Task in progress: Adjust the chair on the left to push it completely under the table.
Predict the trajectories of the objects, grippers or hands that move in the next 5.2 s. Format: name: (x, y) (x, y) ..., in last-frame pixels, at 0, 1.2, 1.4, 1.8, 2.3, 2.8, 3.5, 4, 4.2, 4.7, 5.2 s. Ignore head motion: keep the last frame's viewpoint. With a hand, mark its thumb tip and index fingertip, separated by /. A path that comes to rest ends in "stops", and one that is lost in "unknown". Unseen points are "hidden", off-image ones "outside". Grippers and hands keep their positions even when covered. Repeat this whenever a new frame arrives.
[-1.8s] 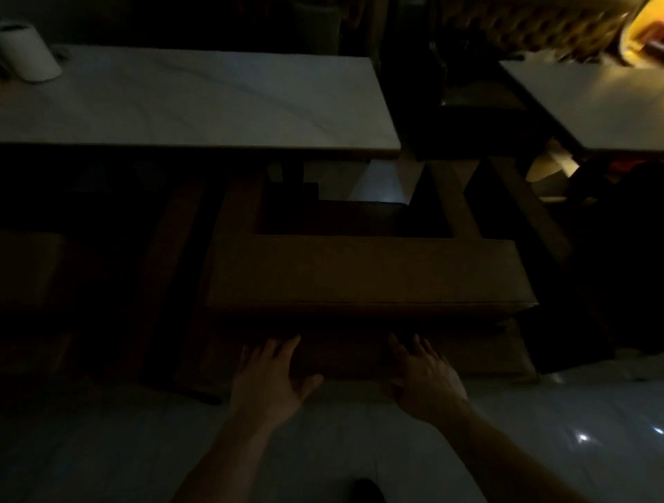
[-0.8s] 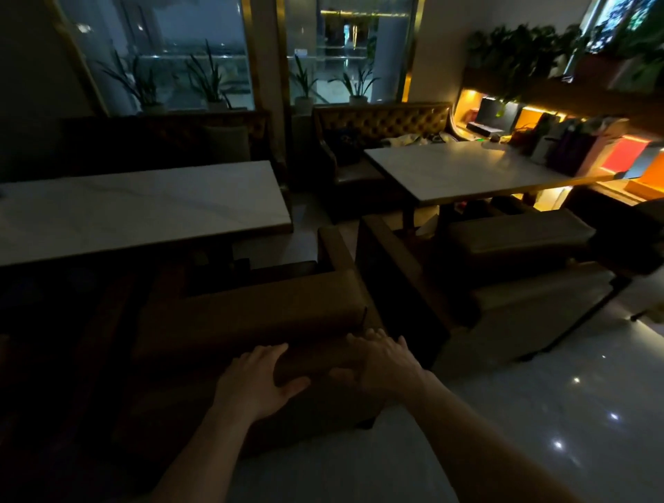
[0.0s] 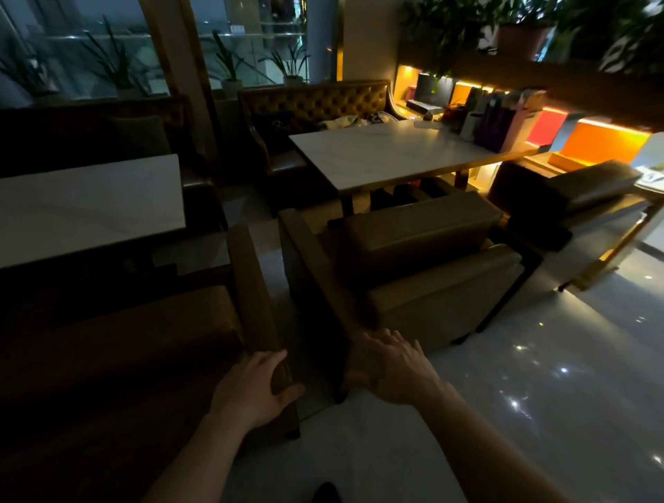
brown leather armchair: (420, 228) (421, 225) (418, 226) (417, 225) (420, 240) (416, 251) (401, 236) (402, 237) (398, 238) (396, 242) (399, 243)
left hand: (305, 383)/(287, 346) (431, 289)/(405, 262) (425, 293)/(396, 271) (425, 292)/(397, 274) (428, 311)/(398, 292) (419, 325)/(390, 300) (400, 303)/(374, 281) stops
right hand: (347, 376)/(363, 330) (445, 287)/(434, 255) (444, 289)/(432, 258) (444, 290)/(432, 261) (449, 309)/(435, 279) (444, 321)/(427, 287) (422, 303)/(411, 273) stops

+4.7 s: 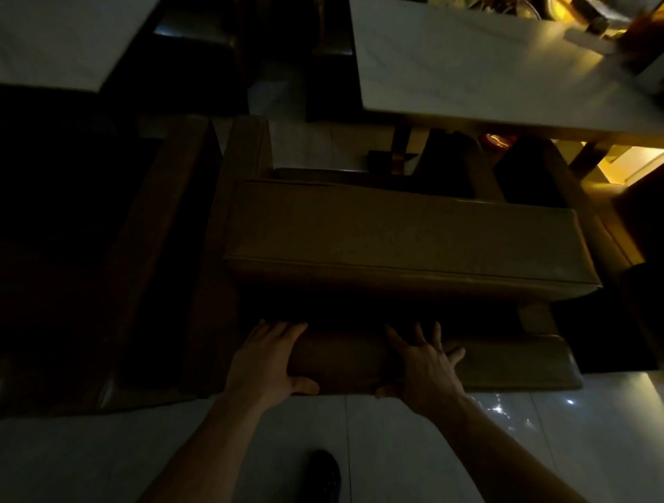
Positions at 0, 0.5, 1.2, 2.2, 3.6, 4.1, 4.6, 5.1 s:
brown leather armchair: (403, 236) (408, 240) (409, 245) (410, 243) (634, 280) stops
left hand: (322, 381)/(307, 314) (322, 385)/(304, 315) (318, 381)/(301, 313) (314, 380)/(301, 314) outside outside outside outside
right hand: (375, 390)/(388, 317) (376, 390)/(389, 318) (376, 391)/(393, 320) (382, 385)/(395, 320) outside outside outside outside

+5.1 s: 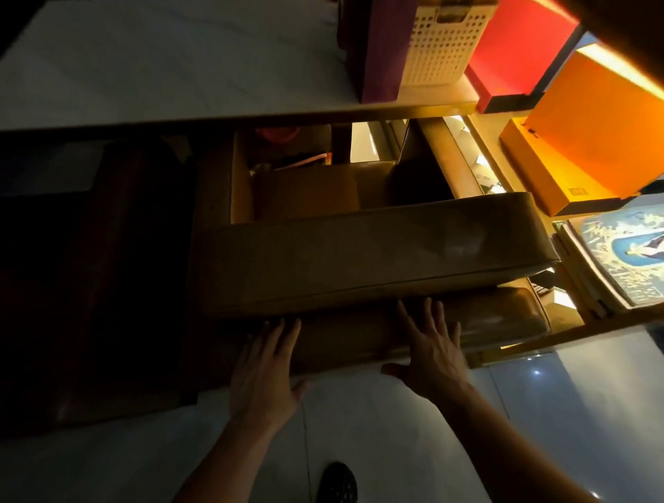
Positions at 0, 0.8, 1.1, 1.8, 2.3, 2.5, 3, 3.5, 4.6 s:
brown leather armchair: (373, 254) (373, 256) (350, 292) (337, 301) (332, 280) (328, 276) (330, 275) (326, 258) (333, 265)
left hand: (317, 374)/(295, 315) (279, 377)/(267, 333) (242, 435)/(232, 385) (214, 456)/(207, 400) (222, 428)/(212, 378) (223, 425)/(207, 375) (222, 428)/(211, 376) (214, 399)/(199, 352) (218, 397)/(204, 351)
right hand: (379, 363)/(403, 296) (352, 375)/(373, 319) (328, 438)/(351, 379) (307, 437)/(329, 374) (307, 416)/(329, 354) (304, 418)/(329, 355) (300, 411)/(326, 350) (291, 391)/(320, 337) (295, 388)/(325, 343)

